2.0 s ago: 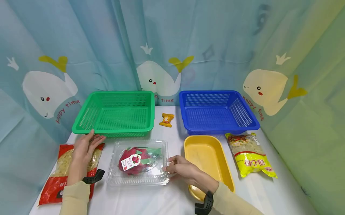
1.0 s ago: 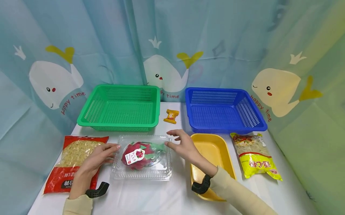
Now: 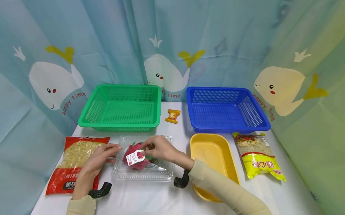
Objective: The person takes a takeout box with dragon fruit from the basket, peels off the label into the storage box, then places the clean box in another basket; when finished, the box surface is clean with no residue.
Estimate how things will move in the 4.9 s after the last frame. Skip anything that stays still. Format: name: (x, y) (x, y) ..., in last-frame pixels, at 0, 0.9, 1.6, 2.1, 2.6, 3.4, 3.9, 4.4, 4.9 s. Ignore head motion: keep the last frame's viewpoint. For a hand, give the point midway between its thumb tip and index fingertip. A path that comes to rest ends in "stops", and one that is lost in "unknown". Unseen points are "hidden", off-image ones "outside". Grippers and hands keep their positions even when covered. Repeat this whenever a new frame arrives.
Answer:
white and red label sticker: (135, 158) (135, 159) (135, 160) (135, 158) (135, 157) (136, 159) (144, 150) (167, 148) (193, 149)
right hand: (147, 152) (149, 154) (148, 155) (151, 154) (150, 153) (147, 157) (158, 147) (181, 146) (205, 148)

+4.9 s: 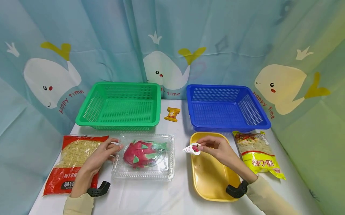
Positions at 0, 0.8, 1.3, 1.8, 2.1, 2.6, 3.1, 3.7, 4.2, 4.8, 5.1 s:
clear takeout box with dragon fruit: (144, 156) (144, 156) (144, 156) (144, 156) (144, 156) (144, 156) (144, 156) (144, 156) (144, 158) (153, 160) (164, 165)
white and red label sticker: (193, 149) (201, 155) stops
left hand: (128, 144) (128, 144) (128, 144) (128, 145) (127, 145) (127, 146) (128, 147) (128, 148) (126, 151) (134, 152) (143, 150)
right hand: (205, 147) (212, 153) (212, 153) (217, 144) (226, 137) (245, 132) (253, 127) (249, 124) stops

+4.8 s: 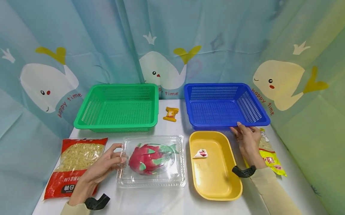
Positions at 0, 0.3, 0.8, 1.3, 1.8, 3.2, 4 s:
clear takeout box with dragon fruit: (152, 161) (163, 165) (188, 130) (207, 105) (214, 99) (220, 106) (221, 108)
left hand: (133, 153) (142, 151) (161, 123) (181, 100) (193, 94) (207, 97) (209, 99)

